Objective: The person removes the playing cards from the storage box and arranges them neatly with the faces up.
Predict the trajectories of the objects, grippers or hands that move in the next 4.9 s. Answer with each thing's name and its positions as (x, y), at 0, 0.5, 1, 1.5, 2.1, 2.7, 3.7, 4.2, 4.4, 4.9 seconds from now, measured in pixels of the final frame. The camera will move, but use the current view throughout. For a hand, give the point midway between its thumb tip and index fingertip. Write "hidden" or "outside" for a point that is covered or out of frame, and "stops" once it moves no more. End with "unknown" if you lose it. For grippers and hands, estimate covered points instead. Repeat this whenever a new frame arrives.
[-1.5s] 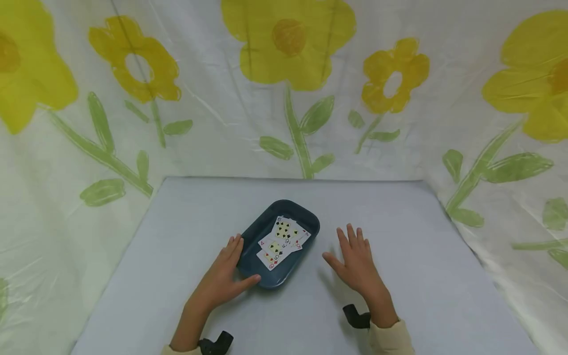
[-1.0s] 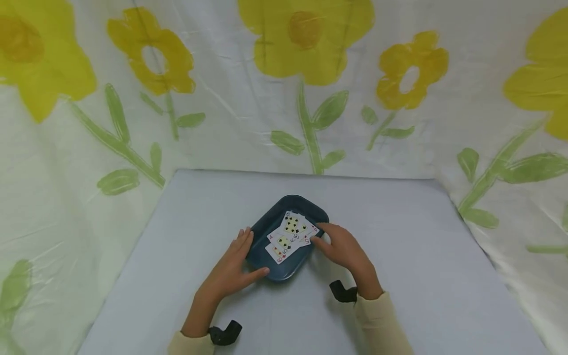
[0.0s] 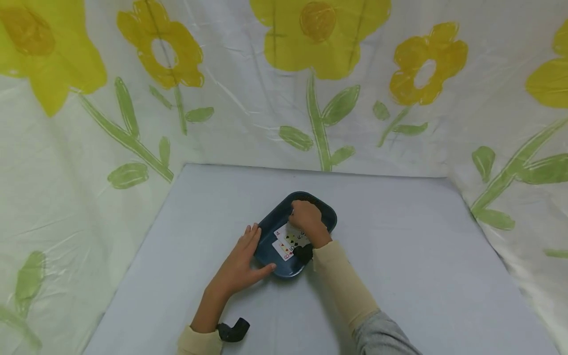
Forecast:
nine of spades playing card: (294, 232) (292, 227) (291, 223) (295, 218) (319, 214) (354, 216) (353, 232) stops
right hand: (287, 214) (286, 224) (288, 213) (292, 204) (316, 199) (353, 203) (353, 221) (353, 223) (351, 220) (343, 209)

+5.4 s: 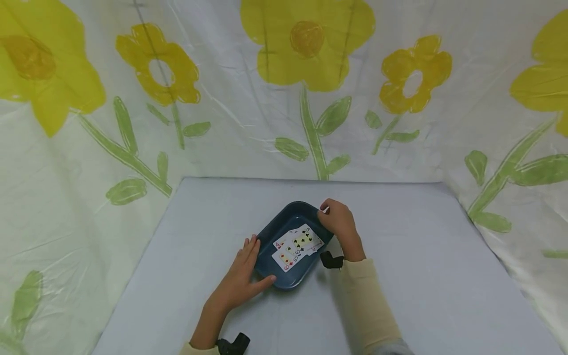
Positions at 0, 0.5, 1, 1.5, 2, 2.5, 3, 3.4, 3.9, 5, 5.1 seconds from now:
eight of clubs playing card: (304, 240) (304, 240) (298, 239) (294, 239) (292, 233) (301, 222) (321, 218) (340, 220) (363, 231) (377, 238) (377, 238)
right hand: (317, 212) (296, 220) (293, 238) (292, 238) (291, 225) (303, 211) (323, 210) (343, 212) (368, 223) (385, 232) (385, 233)

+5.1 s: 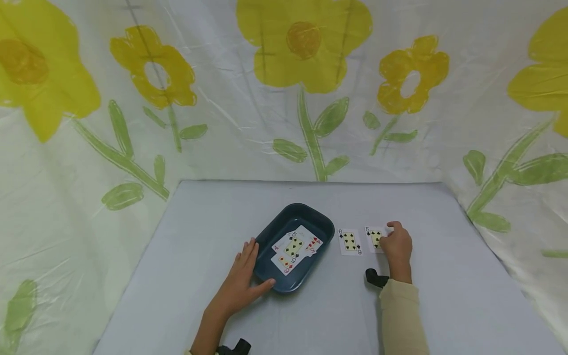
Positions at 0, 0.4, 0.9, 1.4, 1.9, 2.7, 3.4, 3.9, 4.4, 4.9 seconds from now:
right hand: (384, 234) (384, 235) (367, 226) (338, 210) (310, 207) (295, 216) (283, 243) (287, 246) (288, 239) (288, 232)

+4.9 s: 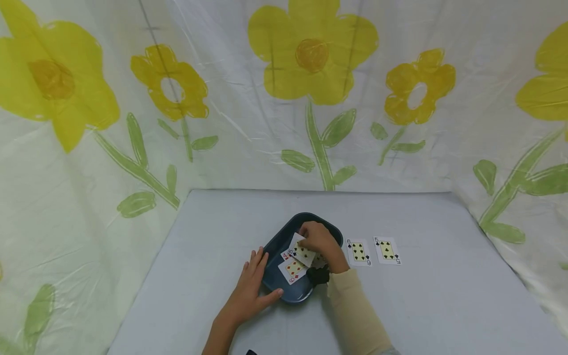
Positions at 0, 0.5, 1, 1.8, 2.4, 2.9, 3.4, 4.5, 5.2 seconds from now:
seven of spades playing card: (302, 249) (307, 241) (318, 238) (349, 237) (392, 248) (409, 250) stops
right hand: (296, 240) (306, 234) (319, 232) (351, 232) (396, 244) (415, 247) (418, 249) (412, 240) (358, 213)

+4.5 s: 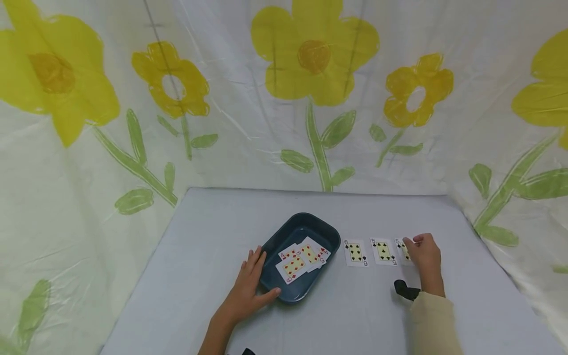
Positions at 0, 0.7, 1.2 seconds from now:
right hand: (408, 241) (356, 214) (312, 209)

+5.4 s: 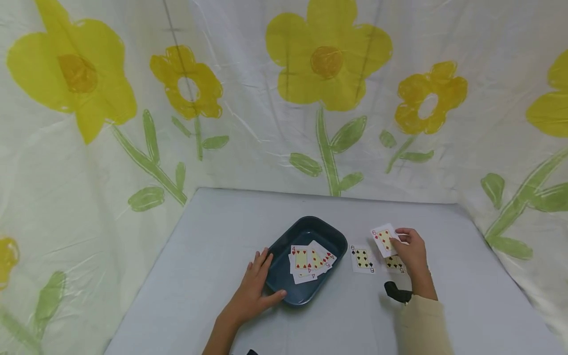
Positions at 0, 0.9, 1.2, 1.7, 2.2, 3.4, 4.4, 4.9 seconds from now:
red diamonds number playing card: (386, 240) (445, 262) stops
right hand: (391, 236) (455, 260) (458, 263) (452, 265) (452, 266) (369, 226) (293, 229) (291, 254)

